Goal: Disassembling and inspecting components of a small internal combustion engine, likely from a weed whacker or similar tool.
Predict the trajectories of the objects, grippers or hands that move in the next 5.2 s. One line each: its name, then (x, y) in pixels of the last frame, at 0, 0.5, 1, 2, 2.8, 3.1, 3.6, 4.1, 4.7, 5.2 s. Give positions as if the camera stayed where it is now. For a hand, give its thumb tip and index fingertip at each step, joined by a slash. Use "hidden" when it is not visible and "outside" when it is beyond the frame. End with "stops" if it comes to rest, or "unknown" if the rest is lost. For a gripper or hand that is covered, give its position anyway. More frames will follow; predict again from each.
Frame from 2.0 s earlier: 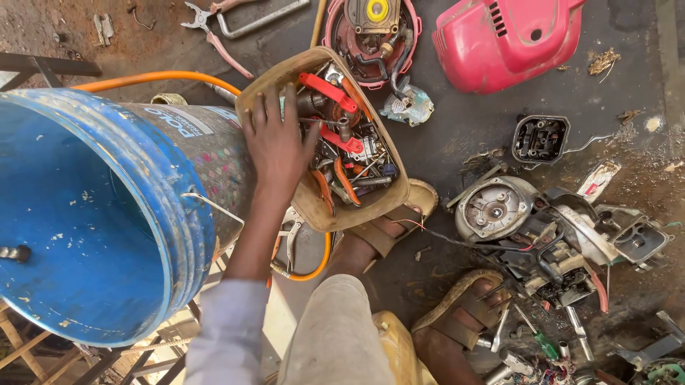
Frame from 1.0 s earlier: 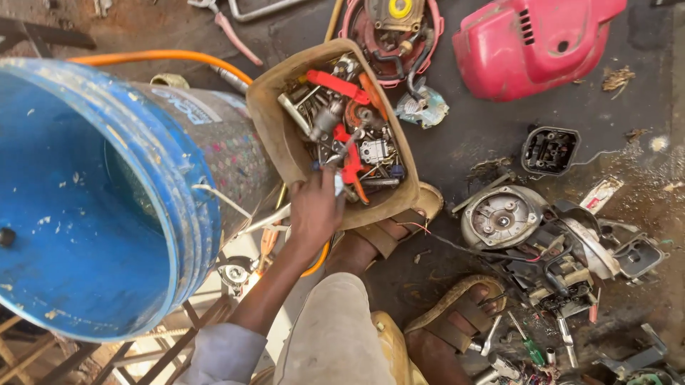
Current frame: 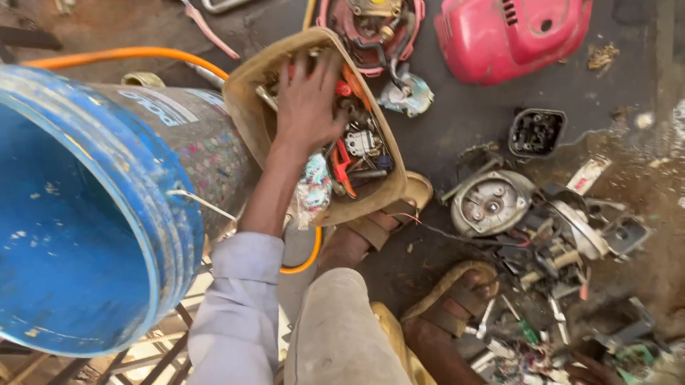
orange-handled scissors: (358, 91) (358, 91) (358, 91) (358, 91) (358, 91) (358, 91) (358, 91) (358, 91) (353, 116) (346, 113)
flat red plastic tool: (340, 88) (334, 102) (305, 111) (287, 109) stops
left hand: (341, 109)/(335, 47) (316, 116)/(323, 69) (305, 146)/(280, 113) (349, 158)/(341, 145) (353, 183)/(351, 143) (349, 185)/(348, 161) (340, 189)/(344, 187) (337, 217)/(335, 199) (366, 180)/(367, 171) (375, 160)/(380, 152)

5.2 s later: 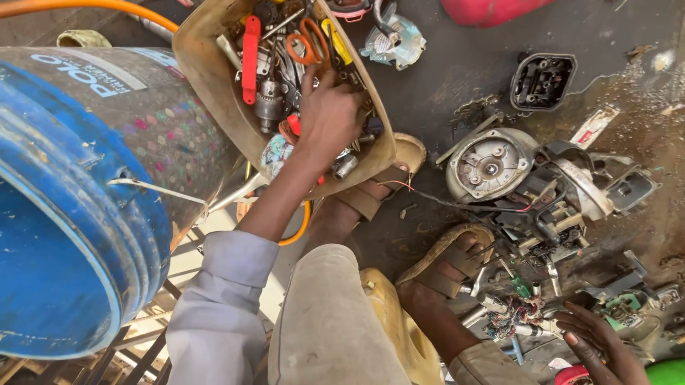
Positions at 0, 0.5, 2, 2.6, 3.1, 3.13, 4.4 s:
orange-handled scissors: (312, 53) (260, 100) (288, 99) stops
left hand: (356, 110)/(362, 100) (341, 109)/(337, 105) (363, 101)/(354, 90) (369, 102)/(360, 89) (369, 89)/(358, 86) (368, 90)/(357, 87) (335, 83)/(335, 76)
right hand: (571, 332)/(572, 307) (564, 338)/(564, 310) (555, 344)/(561, 316) (560, 344)/(570, 315) (554, 341)/(566, 310) (552, 341)/(565, 310) (539, 337)/(548, 309)

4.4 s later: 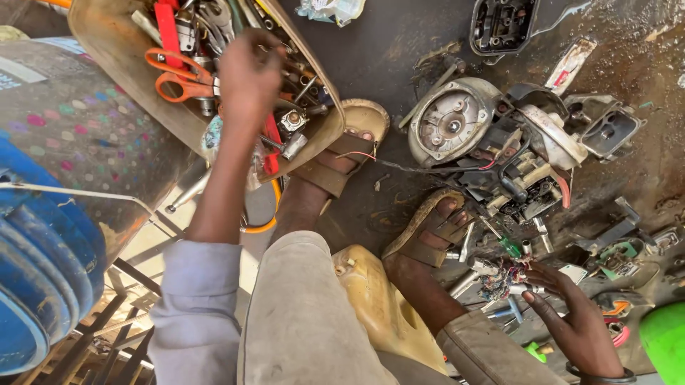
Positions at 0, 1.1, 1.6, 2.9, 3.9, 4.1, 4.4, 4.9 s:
left hand: (276, 52)/(275, 44) (598, 223)/(592, 219) (576, 169)/(572, 152) (498, 235)/(598, 175) (497, 227)/(595, 177) (492, 231)/(589, 175) (491, 229)/(588, 178) (496, 230)/(579, 184)
right hand: (527, 297)/(536, 267) (584, 243)/(602, 228) (602, 236)/(613, 219) (547, 221)/(563, 217) (542, 223)/(548, 210) (543, 224)/(547, 208) (538, 218)/(546, 206) (552, 217)/(551, 206)

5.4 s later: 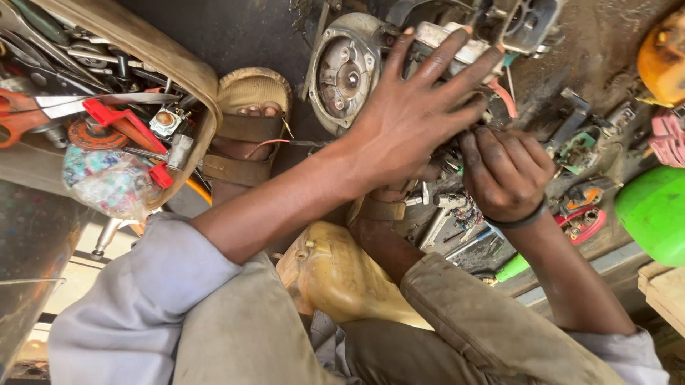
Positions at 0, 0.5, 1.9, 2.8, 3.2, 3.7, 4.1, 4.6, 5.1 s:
small engine block with white tank: (409, 86) (426, 84) (405, 26) stops
green-handled needle-nose pliers: hidden hidden hidden (548, 270) (548, 270) (487, 277) outside outside (681, 221)
small metal rocker arm: hidden hidden (579, 205) (496, 198) (454, 176) (473, 175) (529, 200) (547, 189) (563, 185)
left hand: (429, 174)/(479, 107) (436, 181)/(494, 101) (574, 216)/(600, 198) (488, 198)/(505, 191) (445, 184)/(460, 178) (469, 180)/(476, 172) (522, 203)/(533, 193) (536, 193)/(550, 184) (527, 191)/(538, 179)
right hand: (471, 137)/(469, 131) (479, 146)/(485, 140) (576, 204)/(589, 191) (451, 246)/(449, 246) (434, 249)/(437, 255) (414, 266)/(406, 270) (567, 277)/(553, 276) outside/(659, 250) outside/(638, 247)

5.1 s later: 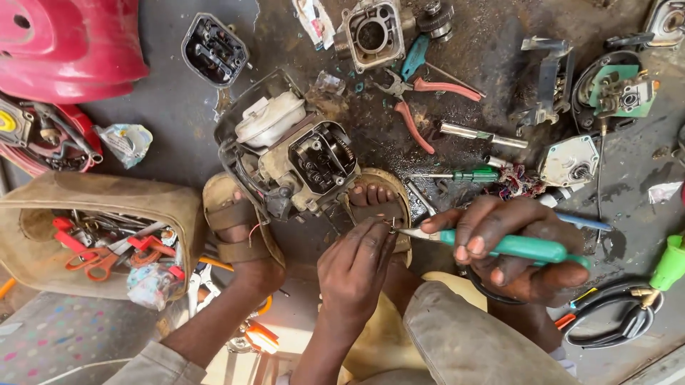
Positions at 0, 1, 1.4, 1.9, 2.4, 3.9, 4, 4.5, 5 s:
small engine block with white tank: (289, 150) (289, 150) (289, 150) (302, 167) (303, 179) (281, 167) (279, 166) (278, 165) (274, 162)
green-handled needle-nose pliers: (495, 244) (489, 218) (488, 219) (435, 196) (410, 199) (438, 200) (438, 199) (449, 200) (452, 197)
small metal rocker arm: (392, 228) (399, 232) (392, 231) (335, 198) (321, 180) (352, 178) (350, 178) (348, 178) (341, 176)
left hand: (391, 234)/(383, 223) (386, 245)/(390, 229) (388, 241)/(379, 232) (358, 221)/(316, 128) (377, 210)/(302, 147) (356, 210)/(286, 144) (357, 210)/(286, 143) (350, 197)/(287, 143) (344, 191)/(284, 142)
right hand: (594, 272)/(497, 278) (591, 213)/(512, 245) (627, 220)/(516, 197) (528, 204)/(451, 184) (477, 233)/(425, 195) (539, 253)/(460, 212) (534, 253)/(457, 211) (533, 255)/(456, 210) (505, 249)/(442, 207)

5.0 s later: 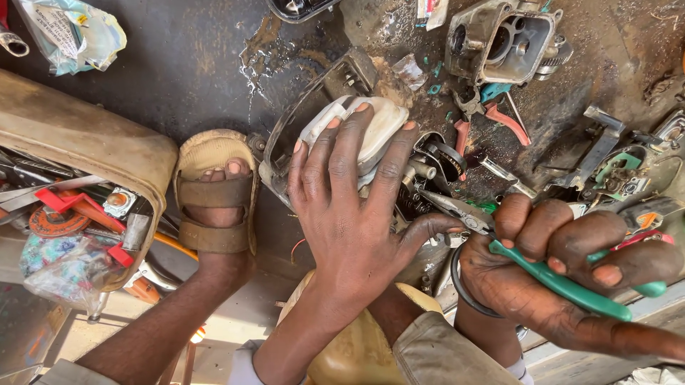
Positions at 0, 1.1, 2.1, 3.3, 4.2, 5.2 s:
small engine block with white tank: (360, 150) (362, 141) (366, 144) (393, 173) (392, 166) (373, 174)
green-handled needle-nose pliers: (533, 248) (530, 243) (516, 232) (610, 249) (585, 194) (577, 203)
small metal rocker arm: (416, 188) (419, 179) (429, 169) hidden hidden hidden
left hand: (462, 222)/(408, 132) (458, 205)/(408, 119) (447, 194)/(407, 114) (426, 246)/(423, 165) (437, 231)/(449, 165) (422, 240)/(438, 177)
right hand: outside/(580, 276) (665, 354)/(577, 256) (609, 298)/(553, 243) outside/(642, 249) (629, 214)/(587, 188) (604, 203)/(582, 175)

